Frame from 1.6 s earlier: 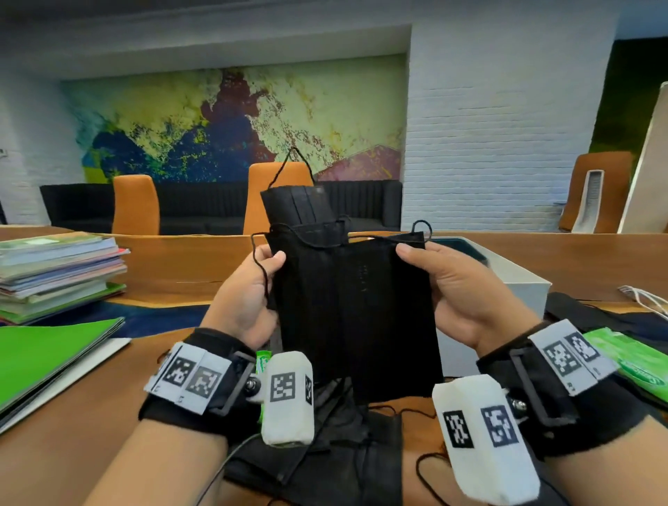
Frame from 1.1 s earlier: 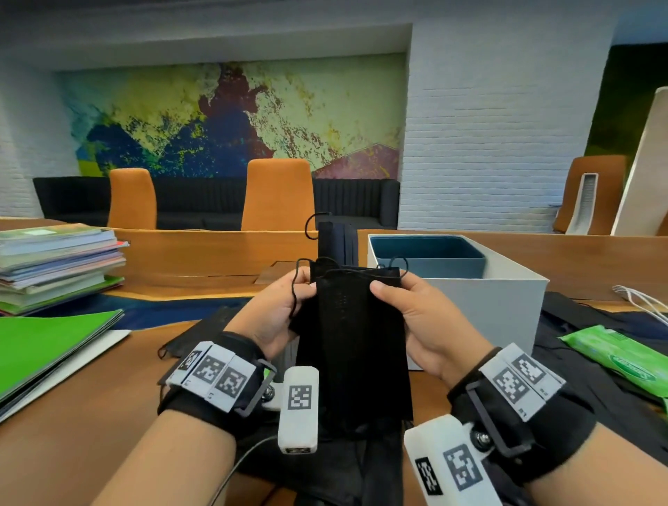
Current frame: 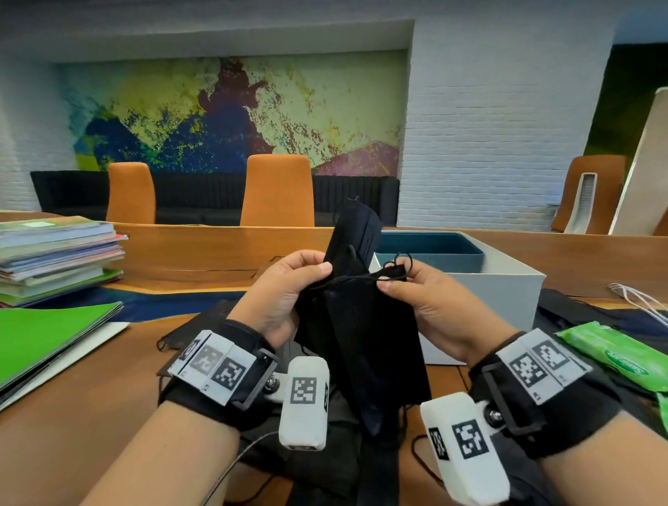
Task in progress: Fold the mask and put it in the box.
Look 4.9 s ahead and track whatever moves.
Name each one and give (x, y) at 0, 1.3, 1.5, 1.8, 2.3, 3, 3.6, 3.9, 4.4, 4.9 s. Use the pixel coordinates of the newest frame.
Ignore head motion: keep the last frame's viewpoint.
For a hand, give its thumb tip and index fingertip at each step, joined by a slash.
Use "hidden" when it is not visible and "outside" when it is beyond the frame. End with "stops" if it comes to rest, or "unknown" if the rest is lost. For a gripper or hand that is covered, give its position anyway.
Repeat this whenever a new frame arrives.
stack of black face masks: (362, 329) (364, 320) (364, 335) (370, 333) (370, 332) (320, 306) (330, 319) stops
left hand: (331, 266)/(330, 263) (366, 305)/(365, 276) (352, 306)/(361, 282) (362, 316)/(370, 299) (359, 300)/(366, 283) (314, 275)/(326, 276) (325, 285)/(334, 283) (323, 285)/(332, 283) (327, 291)/(332, 280) (328, 295)/(332, 286)
right hand: (377, 284)/(380, 277) (390, 272)/(387, 259) (385, 279)/(370, 271) (394, 264)/(390, 264) (390, 269)/(371, 268) (380, 314)/(376, 313) (373, 337)/(372, 333) (373, 343)/(372, 343) (369, 340)/(370, 342) (370, 328)/(371, 330)

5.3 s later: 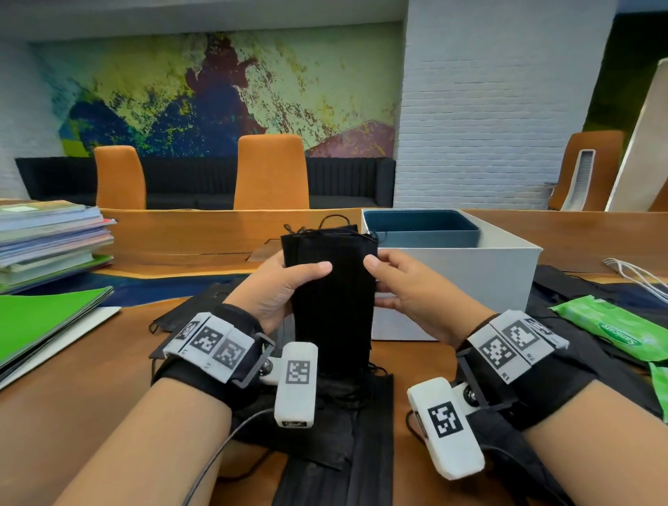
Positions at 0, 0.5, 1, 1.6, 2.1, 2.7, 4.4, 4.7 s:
stack of black face masks: (331, 303) (345, 306) (347, 309) (361, 303) (322, 222) (420, 198) hidden hidden
left hand: (332, 266)/(334, 247) (361, 283)/(358, 246) (371, 283)/(356, 250) (362, 276)/(372, 270) (281, 197)/(314, 202) (364, 210)/(375, 205) (376, 239)/(389, 240) (378, 239)/(385, 248)
right hand: (361, 260)/(353, 260) (363, 251)/(375, 216) (363, 264)/(366, 219) (378, 253)/(383, 235) (374, 246)/(367, 227) (485, 205)/(474, 209) unknown

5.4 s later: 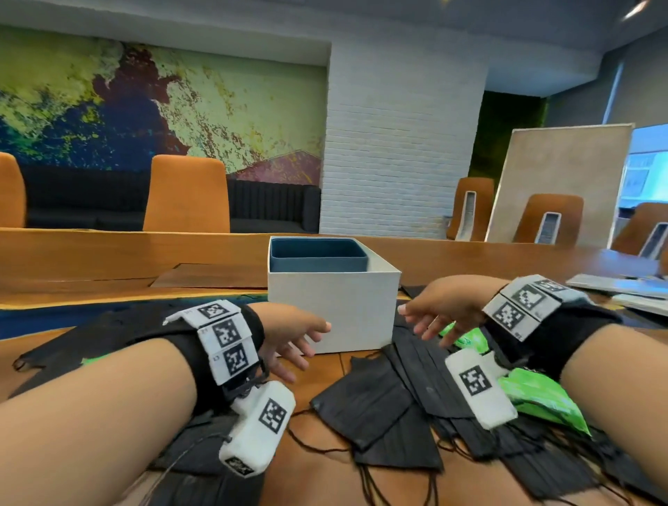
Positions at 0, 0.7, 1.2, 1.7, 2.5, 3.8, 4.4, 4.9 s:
stack of black face masks: (362, 402) (362, 402) (381, 410) (322, 334) (306, 308) (311, 329) stops
black face mask: (428, 373) (428, 373) (435, 368) (436, 305) (337, 301) hidden hidden hidden
left hand: (329, 328)/(319, 346) (375, 369)/(355, 374) (377, 369)/(366, 367) (316, 302)/(327, 287) (280, 281)/(295, 265) (307, 292)/(318, 294) (315, 296)/(314, 290) (304, 297)/(311, 292)
right hand: (396, 310)/(408, 325) (424, 342)/(448, 346) (438, 352)/(458, 352) (434, 280)/(420, 279) (334, 281)/(329, 265) (341, 300)/(344, 291) (347, 298)/(348, 296) (380, 272)/(378, 271)

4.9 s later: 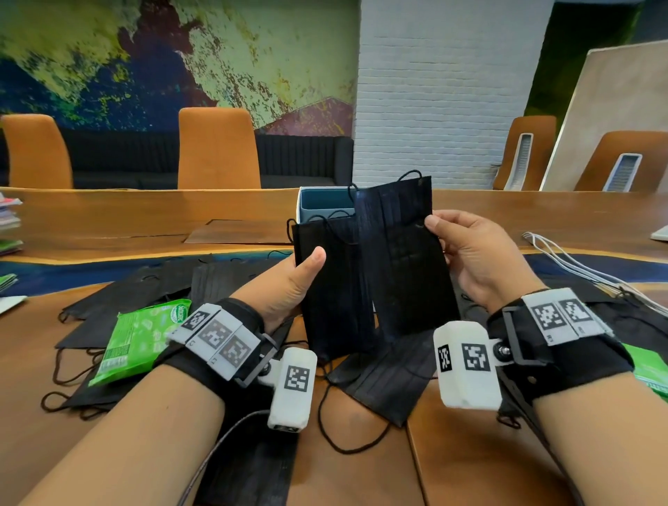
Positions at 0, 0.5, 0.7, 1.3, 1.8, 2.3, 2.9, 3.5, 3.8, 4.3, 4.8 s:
stack of black face masks: (350, 284) (352, 284) (340, 288) (335, 291) (318, 271) (316, 266) (314, 273) (316, 274) (329, 283) (347, 287) (343, 295)
black face mask: (388, 378) (388, 378) (388, 378) (388, 378) (388, 378) (388, 378) (394, 373) (390, 359) (401, 292) (398, 292) hidden
left hand: (335, 249)/(343, 246) (326, 244)/(353, 253) (341, 254)/(349, 254) (349, 280)/(347, 258) (320, 254)/(325, 239) (310, 250)/(320, 232) (311, 257)/(317, 244) (312, 258)/(319, 244) (331, 266)/(337, 247) (351, 277)/(354, 244) (342, 268)/(348, 244)
right hand: (426, 220)/(424, 219) (379, 238)/(379, 239) (364, 250)/(368, 251) (360, 256)/(361, 258) (409, 234)/(407, 238) (410, 326)/(424, 319) (419, 331)/(425, 319) (414, 329)/(426, 316) (411, 286)/(410, 263) (376, 213)/(368, 205) (355, 247)/(341, 241)

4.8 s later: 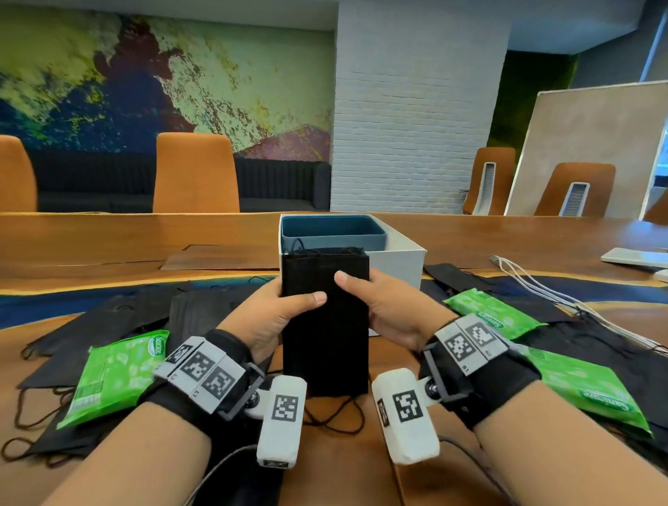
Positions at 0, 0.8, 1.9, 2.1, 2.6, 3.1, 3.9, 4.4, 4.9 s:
stack of black face masks: (326, 323) (332, 321) (342, 327) (339, 339) (314, 261) (302, 203) (343, 187) (329, 224) hidden
left hand: (324, 297)/(329, 273) (345, 301)/(343, 278) (350, 297)/(353, 288) (335, 287)/(327, 263) (287, 231)/(300, 221) (273, 202)/(280, 199) (292, 240)/(298, 244) (287, 242)/(296, 242) (285, 237)/(298, 241)
right hand: (336, 276)/(323, 270) (341, 303)/(334, 290) (341, 294)/(334, 283) (346, 293)/(343, 276) (378, 245)/(363, 258) (352, 228)/(347, 225) (387, 183)/(382, 186) (365, 216)/(365, 217) (375, 184)/(383, 206)

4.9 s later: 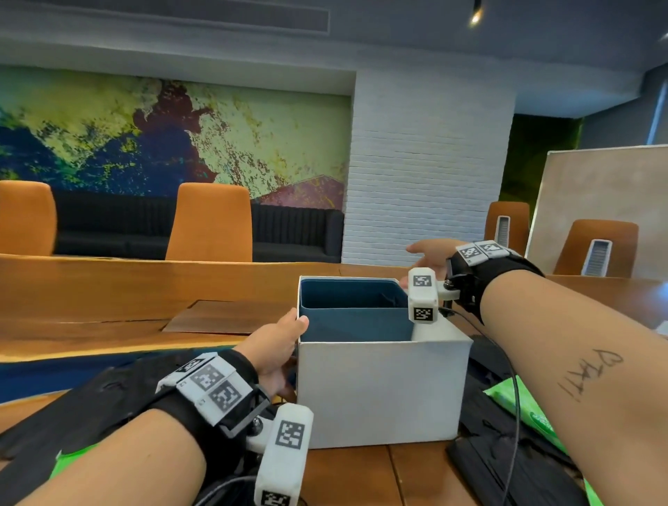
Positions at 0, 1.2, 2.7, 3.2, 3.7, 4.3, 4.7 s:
thin stack of black face masks: hidden outside (539, 471) (413, 398) (382, 440) (378, 449) (370, 451)
left hand: (304, 315)/(318, 317) (520, 458)/(466, 464) (519, 404)/(505, 377) (398, 391)/(406, 360) (396, 430)/(392, 394) (376, 397)/(379, 381) (374, 403)/(375, 391)
right hand: (403, 251)/(411, 274) (531, 440)/(565, 453) (528, 403)/(534, 411) (428, 358)/(420, 348) (403, 389)/(404, 392) (399, 404)/(381, 397) (392, 422)/(378, 418)

